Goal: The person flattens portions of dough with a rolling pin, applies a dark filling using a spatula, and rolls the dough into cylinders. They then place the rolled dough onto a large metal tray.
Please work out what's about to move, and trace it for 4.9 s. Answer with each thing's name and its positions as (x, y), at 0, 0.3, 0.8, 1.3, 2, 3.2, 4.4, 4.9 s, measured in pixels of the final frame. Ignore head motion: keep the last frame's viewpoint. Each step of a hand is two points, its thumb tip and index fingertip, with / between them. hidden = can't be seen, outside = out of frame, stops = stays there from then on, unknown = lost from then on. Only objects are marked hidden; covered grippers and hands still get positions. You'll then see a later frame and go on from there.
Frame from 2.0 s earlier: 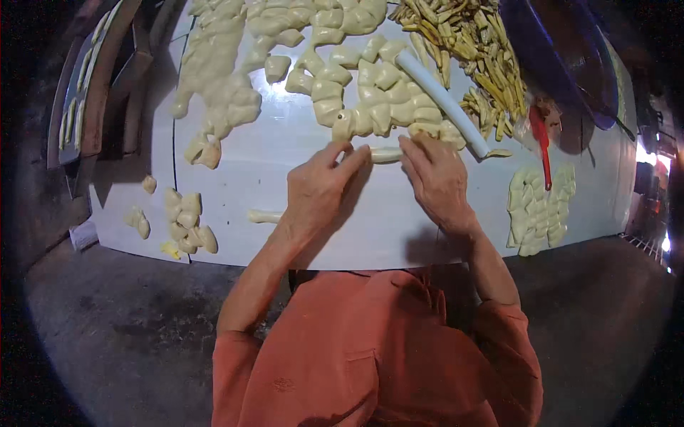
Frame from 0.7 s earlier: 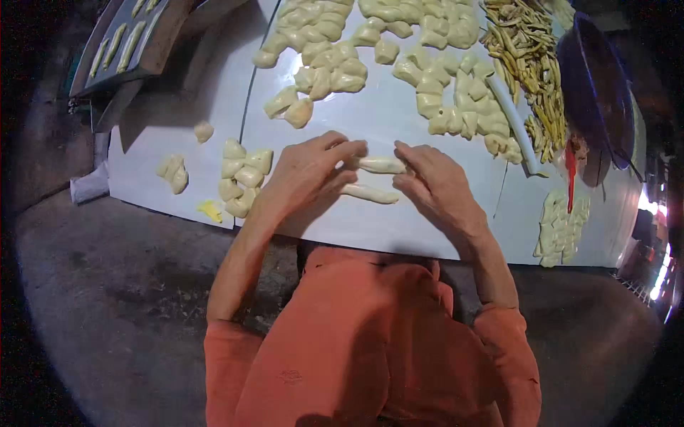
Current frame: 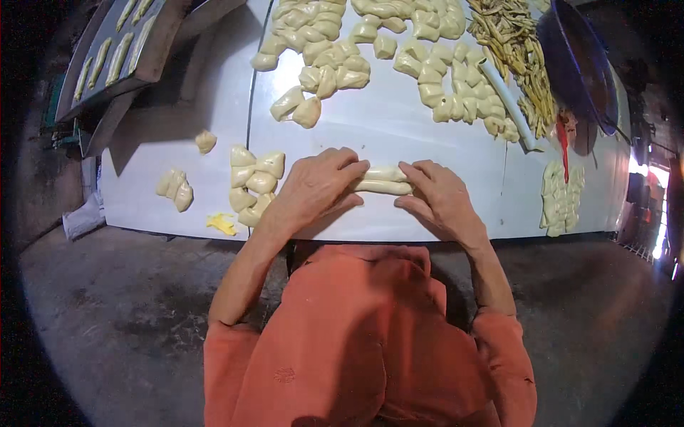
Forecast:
rolled dough cylinder: (383, 174) (381, 170) (385, 173) (169, 37) (122, 16) hidden hidden hidden
rolled dough cylinder: (382, 187) (380, 182) (380, 186) (137, 53) (117, 21) hidden hidden hidden
left hand: (359, 187)/(365, 168) (354, 191)/(361, 163) (357, 183)/(355, 169) (138, 82)/(135, 71) (114, 32)/(110, 35) (148, 231)/(145, 223) (149, 218)/(144, 202) (167, 201)/(163, 187)
right hand: (406, 191)/(404, 166) (407, 193)/(410, 163) (411, 179)/(407, 164) (213, 16)/(196, 3) (130, 2)/outside (258, 251)/(238, 212) (383, 207)/(418, 175) (264, 194)/(276, 173)

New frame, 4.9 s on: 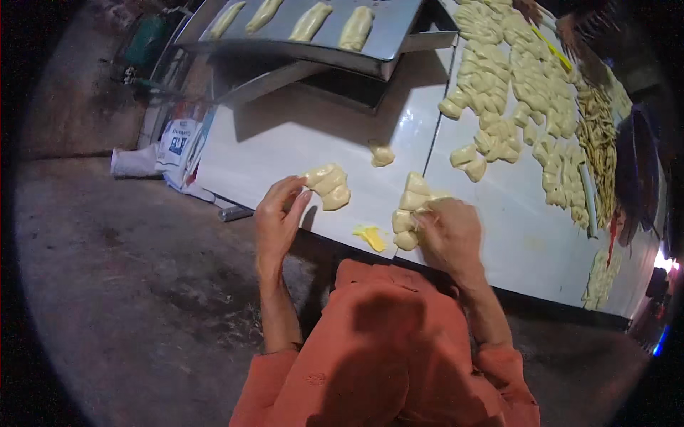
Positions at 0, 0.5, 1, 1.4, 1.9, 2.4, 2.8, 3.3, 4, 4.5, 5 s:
pale dough portion: hidden (350, 189) (356, 185) (388, 215) (490, 232) (521, 241) (514, 235) (514, 237) (521, 231) stops
pale dough portion: (328, 185) (327, 177) (335, 180) (341, 182) (352, 183) stops
white rolling pin: (590, 200) (590, 200) (590, 200) (590, 200) (590, 200) (590, 200) (590, 200) (588, 193) (513, 242) (522, 202) (515, 234)
left hand: (306, 191)/(303, 176) (328, 184)/(333, 170) (352, 194)/(358, 166) (351, 199)/(364, 182) (342, 202)/(346, 163) (499, 272)/(513, 242) (495, 270)/(500, 226) (503, 280)/(510, 241) (493, 264)/(493, 225) (510, 167)/(511, 135) (505, 210)/(516, 182)
right hand: (420, 222)/(435, 208) (359, 192)/(363, 185) (355, 183)/(361, 169) (385, 225)/(384, 222) (492, 233)/(487, 225) (520, 237)/(525, 217) (497, 270)/(511, 231) (577, 216)/(582, 208) (521, 250)/(527, 226) (532, 189)/(548, 164) (521, 236)/(530, 206)

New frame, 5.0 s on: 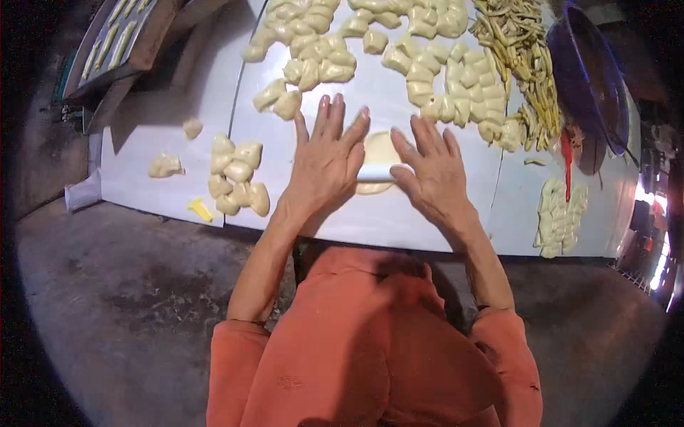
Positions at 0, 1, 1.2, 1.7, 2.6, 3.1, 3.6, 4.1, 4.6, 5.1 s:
pale dough portion: (165, 165) (165, 165) (165, 165) (165, 165) (165, 170) (175, 159) (171, 155) (221, 165) (443, 177) (451, 185)
white rolling pin: (374, 173) (370, 138) (363, 107) (471, 86) (477, 108) stops
left hand: (357, 145)/(362, 106) (336, 92)/(321, 59) (339, 46)/(329, 12) (379, 155)/(366, 111) (163, 176)/(156, 149) (176, 164)/(176, 155) (173, 161)/(169, 149) (185, 162)/(179, 139) (284, 171)/(277, 137) (429, 223)/(437, 196)
right hand: (393, 173)/(395, 132) (393, 104)/(407, 71) (379, 81)/(392, 44) (461, 109)/(476, 86) (215, 174)/(221, 145) (181, 150)/(189, 147) (173, 159)/(180, 148) (223, 170)/(226, 157) (442, 177)/(446, 170) (451, 188)/(455, 174)

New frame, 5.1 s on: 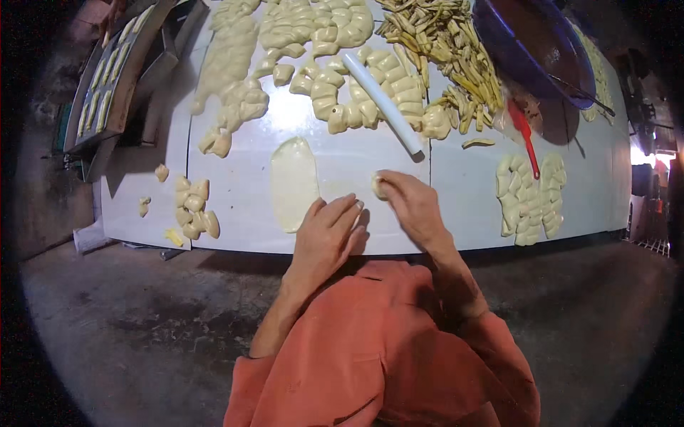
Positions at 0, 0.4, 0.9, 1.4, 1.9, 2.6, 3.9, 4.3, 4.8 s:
white rolling pin: (384, 102) (384, 102) (384, 102) (384, 102) (384, 102) (388, 102) (380, 147) (389, 203) (383, 205)
left hand: (361, 227)/(362, 199) (383, 226)/(382, 193) (389, 244)/(381, 212) (390, 234)/(380, 188) (396, 242)/(385, 198) (395, 232)/(384, 190) (372, 128)/(346, 82) (380, 191)/(370, 152) (375, 215)/(361, 177)
right hand: (383, 188)/(384, 175) (406, 186)/(411, 175) (371, 226)/(371, 186) (387, 232)/(385, 180) (390, 230)/(393, 187) (393, 119)/(398, 99) (399, 169)/(408, 146) (402, 204)/(403, 170) (403, 214)/(400, 185)

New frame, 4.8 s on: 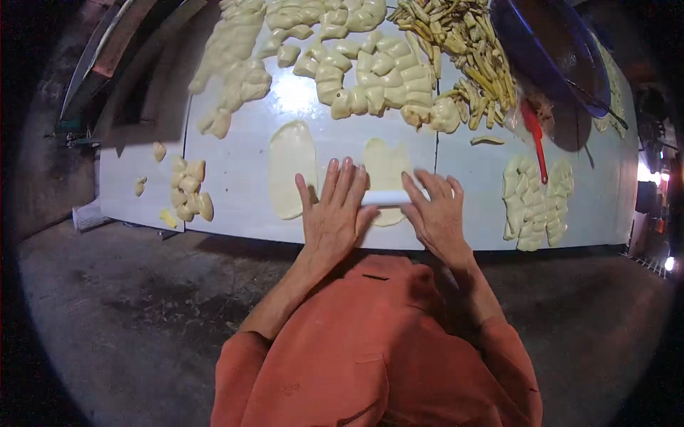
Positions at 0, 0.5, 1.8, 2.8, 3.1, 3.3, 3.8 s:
white rolling pin: (383, 197) (387, 135) (446, 102) stops
red spatula: (537, 136) (537, 136) (537, 136) (551, 133) (577, 80) (550, 66) (551, 74)
left hand: (374, 207)/(361, 166) (368, 88)/(349, 52) (313, 163)/(286, 124) (278, 202)/(247, 179) (283, 205)/(247, 183) (290, 206)/(248, 179) (292, 204)/(252, 181)
right hand: (403, 208)/(401, 178) (408, 95)/(426, 63) (298, 174)/(304, 123) (551, 145)/(556, 138) (579, 89)/(581, 82) (553, 64)/(552, 57) (552, 70)/(549, 67)

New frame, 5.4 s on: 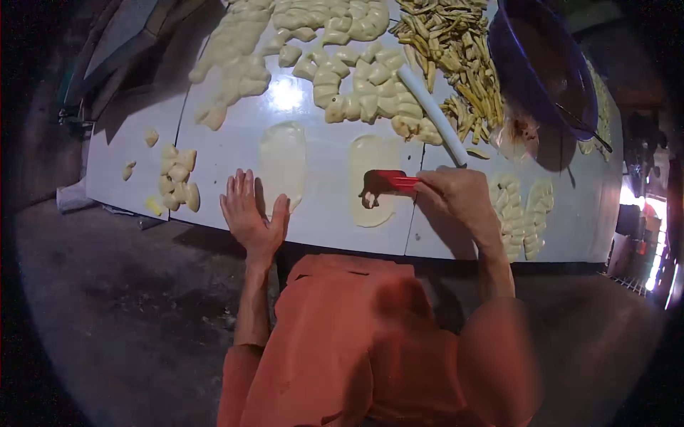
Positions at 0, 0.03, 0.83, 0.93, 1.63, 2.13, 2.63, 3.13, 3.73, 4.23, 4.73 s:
red spatula: (407, 183) (407, 180) (424, 189) (419, 201) (313, 198) (404, 155) (549, 100) (552, 102) (392, 149) (299, 169) (312, 177)
left hand: (282, 195)/(249, 169) (282, 195)/(248, 169) (283, 195)/(255, 168) (284, 197)/(257, 170) (312, 228)/(292, 183) (303, 225)/(281, 186) (278, 222)/(258, 196) (272, 222)/(257, 197) (300, 216)/(268, 193) (315, 203)/(286, 170) (311, 219)/(277, 186)
right hand: (416, 191)/(419, 182) (419, 188)/(423, 181) (434, 199)/(439, 188) (433, 202)/(438, 194) (338, 203)/(344, 195) (419, 159)/(413, 157) (548, 100)/(549, 98) (553, 103)/(548, 103) (412, 141)/(409, 131) (333, 160)/(333, 155) (340, 172)/(339, 163)

